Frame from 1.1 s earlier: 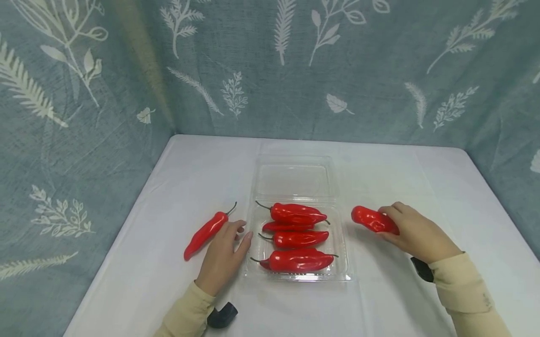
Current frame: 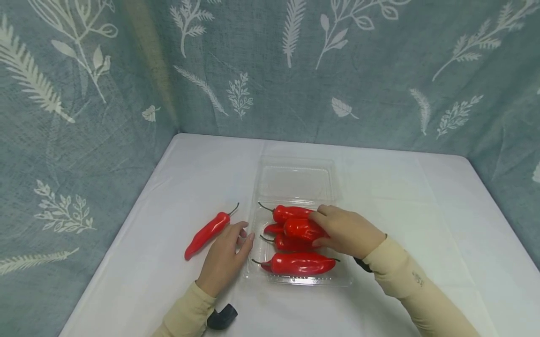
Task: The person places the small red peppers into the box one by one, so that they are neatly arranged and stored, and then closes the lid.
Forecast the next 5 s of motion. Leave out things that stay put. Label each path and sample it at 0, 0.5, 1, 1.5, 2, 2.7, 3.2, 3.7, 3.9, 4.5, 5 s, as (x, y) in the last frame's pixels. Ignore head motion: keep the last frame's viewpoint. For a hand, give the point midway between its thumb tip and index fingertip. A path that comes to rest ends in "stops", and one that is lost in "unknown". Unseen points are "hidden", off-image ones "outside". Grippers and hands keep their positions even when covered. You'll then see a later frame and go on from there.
plump red pepper: (304, 229) (292, 232) (317, 242) stops
long-stemmed red pepper: (208, 233) (208, 233) (208, 233) (208, 233) (208, 233) (208, 233) (214, 226) (214, 218) (232, 215) (300, 235) (311, 244)
left hand: (242, 231) (241, 231) (242, 231) (245, 229) (223, 221) (197, 217) (207, 226) (211, 219) (228, 216) (292, 236) (305, 243)
right hand: (300, 234) (293, 237) (306, 224) (338, 211) (327, 213) stops

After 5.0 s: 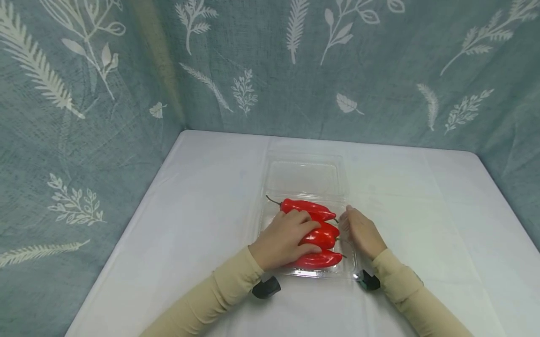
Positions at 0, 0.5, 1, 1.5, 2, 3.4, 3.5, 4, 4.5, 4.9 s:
plump red pepper: (327, 229) (327, 229) (327, 229) (327, 229) (327, 229) (327, 229) (327, 229) (327, 229) (327, 229) (305, 205)
long-stemmed red pepper: (314, 239) (314, 242) (304, 236) (304, 236) (304, 236) (304, 236) (304, 236) (304, 236) (304, 236) (307, 215)
clear plastic clamshell box: (304, 218) (304, 218) (304, 218) (304, 218) (302, 218) (302, 225) (303, 226) (304, 231) (304, 230) (308, 212)
left hand: (308, 237) (304, 237) (246, 182) (243, 169) (253, 171) (235, 193) (233, 203) (240, 242) (241, 244) (247, 224)
right hand: (331, 211) (328, 212) (344, 188) (332, 177) (331, 176) (362, 214) (360, 225) (343, 256) (338, 258) (345, 237)

